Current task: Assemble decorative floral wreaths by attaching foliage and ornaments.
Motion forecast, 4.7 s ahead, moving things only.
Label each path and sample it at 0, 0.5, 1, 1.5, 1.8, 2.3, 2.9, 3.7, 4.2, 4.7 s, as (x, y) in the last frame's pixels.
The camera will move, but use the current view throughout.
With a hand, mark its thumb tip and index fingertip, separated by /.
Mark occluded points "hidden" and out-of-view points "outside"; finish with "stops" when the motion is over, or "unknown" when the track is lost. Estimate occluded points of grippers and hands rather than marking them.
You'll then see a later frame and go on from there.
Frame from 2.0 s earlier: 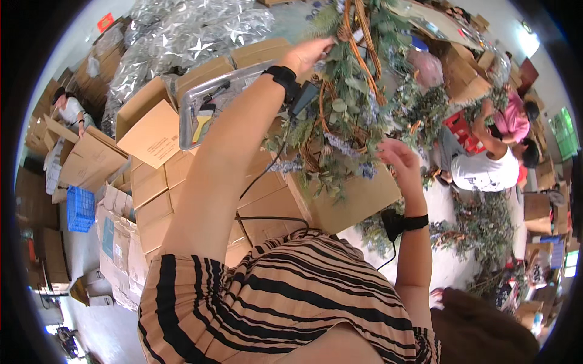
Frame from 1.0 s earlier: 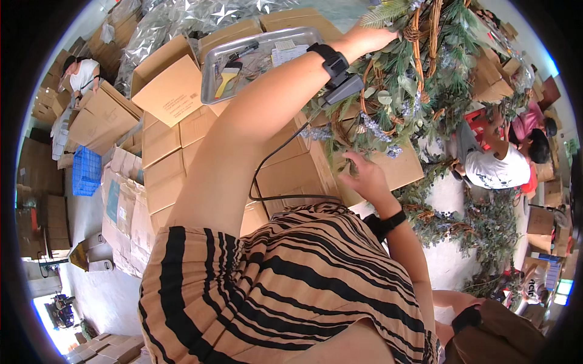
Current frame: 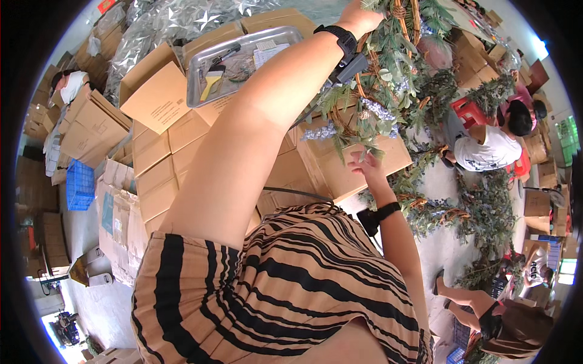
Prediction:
rattan cone tree with foliage and blue berries: (383, 68) (383, 65) (382, 65) (379, 69) (377, 72) (376, 69) (400, 52) (386, 61) stops
left hand: (381, 13)/(378, 10) (379, 12)/(372, 8) (381, 11)/(375, 6) (375, 11)/(365, 7) (372, 15)/(357, 14) (377, 18)/(365, 12) (388, 49)/(374, 34) (250, 83)/(251, 84) (250, 84)/(245, 84) (248, 82)/(245, 84)
right hand: (352, 163)/(354, 150) (345, 142)/(345, 143) (363, 139)/(360, 142) (366, 140)/(361, 143) (369, 142)/(364, 142) (368, 141)/(365, 142) (375, 163)/(371, 163) (364, 193)/(361, 191) (358, 177)/(356, 175) (355, 185)/(352, 183)

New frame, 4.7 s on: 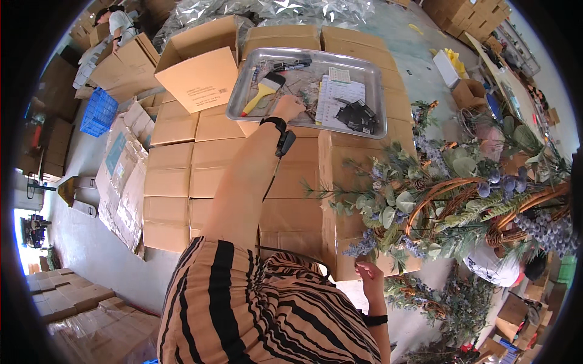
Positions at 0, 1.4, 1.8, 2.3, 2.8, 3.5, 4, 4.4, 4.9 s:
black hang tag: hidden hidden hidden hidden hidden (366, 119) (419, 257) (419, 276) (413, 273)
left hand: (304, 108)/(299, 107) (301, 105)/(303, 105) (305, 104)/(304, 104) (343, 101)/(346, 99) (356, 108)/(360, 106) (364, 126)/(384, 119) (412, 276)/(437, 250) (412, 295)/(434, 276) (404, 292)/(425, 271)
right hand: (360, 267)/(359, 264) (364, 260)/(360, 262) (364, 260)/(360, 262) (366, 260)/(361, 262) (363, 258)/(358, 261) (362, 264)/(357, 261) (424, 284)/(428, 274) (421, 306)/(418, 298) (399, 295)/(404, 288)

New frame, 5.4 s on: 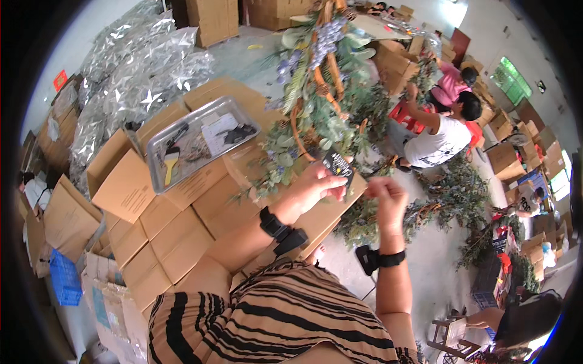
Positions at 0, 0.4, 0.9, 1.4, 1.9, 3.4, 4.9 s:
black hang tag: (338, 167) (344, 173) (338, 167) (344, 173) (346, 172) (345, 193) hidden
left hand: (343, 179)/(350, 161) (347, 187)/(355, 168) (341, 181)/(350, 161) (348, 186)/(356, 166) (349, 184)/(356, 169) (338, 168)/(342, 170) (361, 156)/(365, 150)
right hand: (378, 181)/(372, 183) (386, 177)/(388, 179) (387, 195)/(391, 196) (381, 197)/(384, 198) (386, 196)/(389, 195) (356, 182)/(355, 182) (362, 165)/(355, 162)

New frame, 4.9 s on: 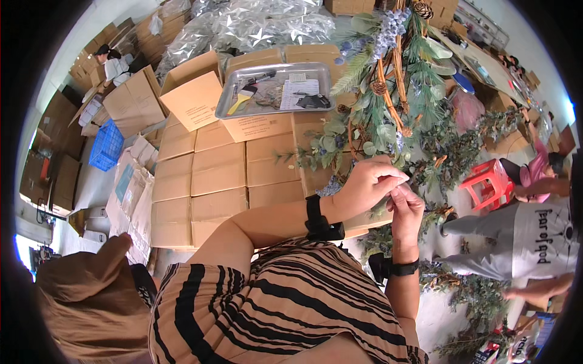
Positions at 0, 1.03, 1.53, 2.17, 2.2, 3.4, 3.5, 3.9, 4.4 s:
rattan cone tree with foliage and blue berries: (383, 100) (383, 100) (383, 100) (383, 100) (383, 100) (396, 109) (396, 109) (392, 110) (400, 107)
left hand: (397, 179)/(404, 176) (341, 135)/(333, 132) (337, 129)/(331, 126) (342, 142)/(335, 131) (341, 141)/(336, 132) (355, 154)/(351, 153) (353, 153)/(349, 154) (333, 158)/(328, 153) (355, 167)/(342, 165)
right hand: (396, 189)/(391, 183) (369, 197)/(364, 197) (362, 196)/(358, 198) (358, 189)/(354, 190) (358, 189)/(354, 190) (358, 191)/(354, 192) (358, 190)/(354, 192) (371, 192)/(366, 192) (373, 191)/(368, 192)

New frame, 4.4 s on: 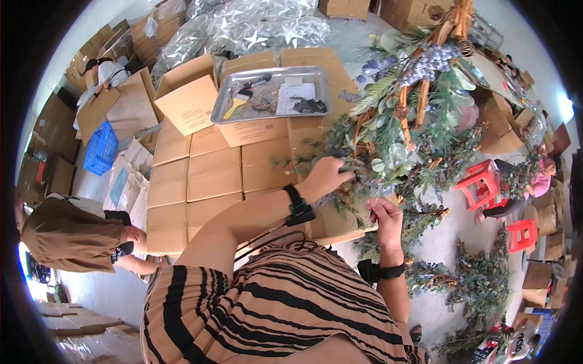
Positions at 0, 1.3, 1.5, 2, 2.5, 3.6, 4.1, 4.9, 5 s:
rattan cone tree with foliage and blue berries: (401, 118) (386, 123) (384, 117) (381, 108) (377, 130) (386, 141) (370, 133) (379, 129) (379, 125)
black hang tag: hidden (381, 228) (385, 227) hidden hidden hidden (391, 199) hidden hidden
left hand: (354, 178)/(341, 176) (437, 5)/outside outside outside outside outside/(455, 6) outside (354, 127)/(363, 118) (350, 128)/(361, 115)
right hand: (373, 202)/(368, 203) (380, 215)/(376, 219) (386, 214)/(380, 218) (389, 218)/(385, 219) (398, 184)/(395, 183) (401, 166)/(401, 168) (390, 162)/(393, 163) (392, 160)/(392, 160) (396, 160)/(398, 165)

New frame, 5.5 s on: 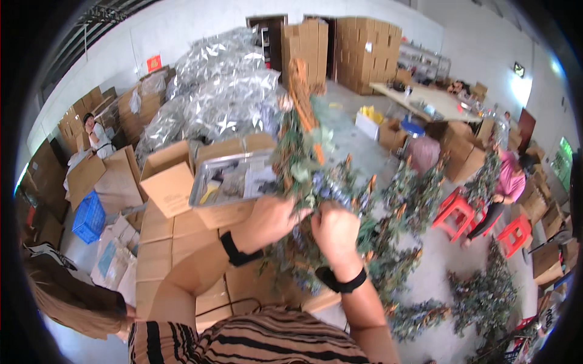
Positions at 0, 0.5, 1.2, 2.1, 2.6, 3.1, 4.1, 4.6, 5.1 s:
left hand: (308, 212)/(301, 190) (304, 202)/(300, 196) (307, 196)/(307, 186) (313, 210)/(315, 201) (312, 215)/(314, 206) (308, 201)/(309, 191) (310, 205)/(311, 197) (306, 205)/(308, 194) (311, 203)/(313, 188)
right hand: (320, 214)/(325, 214) (320, 205)/(322, 203) (320, 205)/(322, 202) (327, 207)/(325, 204) (326, 216)/(327, 212) (325, 204)/(323, 197) (324, 204)/(322, 199) (322, 204)/(318, 199) (320, 205)/(316, 199)

